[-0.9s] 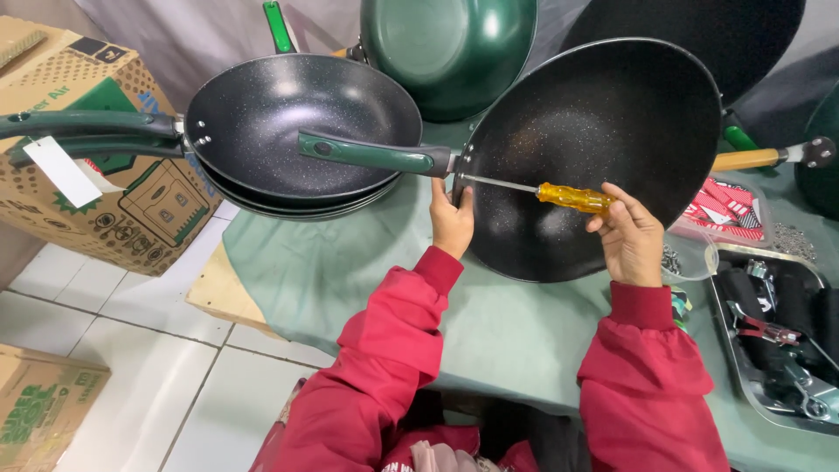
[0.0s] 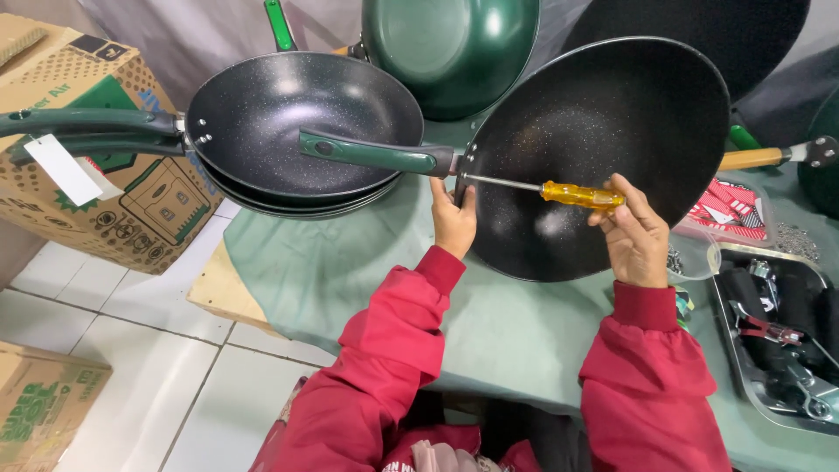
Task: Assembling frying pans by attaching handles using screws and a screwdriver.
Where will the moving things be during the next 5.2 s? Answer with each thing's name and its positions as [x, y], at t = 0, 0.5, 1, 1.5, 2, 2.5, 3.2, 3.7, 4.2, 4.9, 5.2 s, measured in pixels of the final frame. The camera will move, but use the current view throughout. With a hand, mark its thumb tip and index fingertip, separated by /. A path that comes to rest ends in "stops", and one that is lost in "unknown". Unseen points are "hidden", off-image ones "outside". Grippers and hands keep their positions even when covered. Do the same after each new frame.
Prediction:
right hand: [617, 205]/[620, 177] [619, 202]/[615, 184] [618, 205]/[619, 183] [614, 209]/[617, 182] [607, 207]/[611, 179] [609, 206]/[610, 183] [613, 207]/[613, 183] [608, 206]/[612, 179] [614, 204]/[610, 186] [611, 201]/[604, 187] [605, 206]/[608, 181]

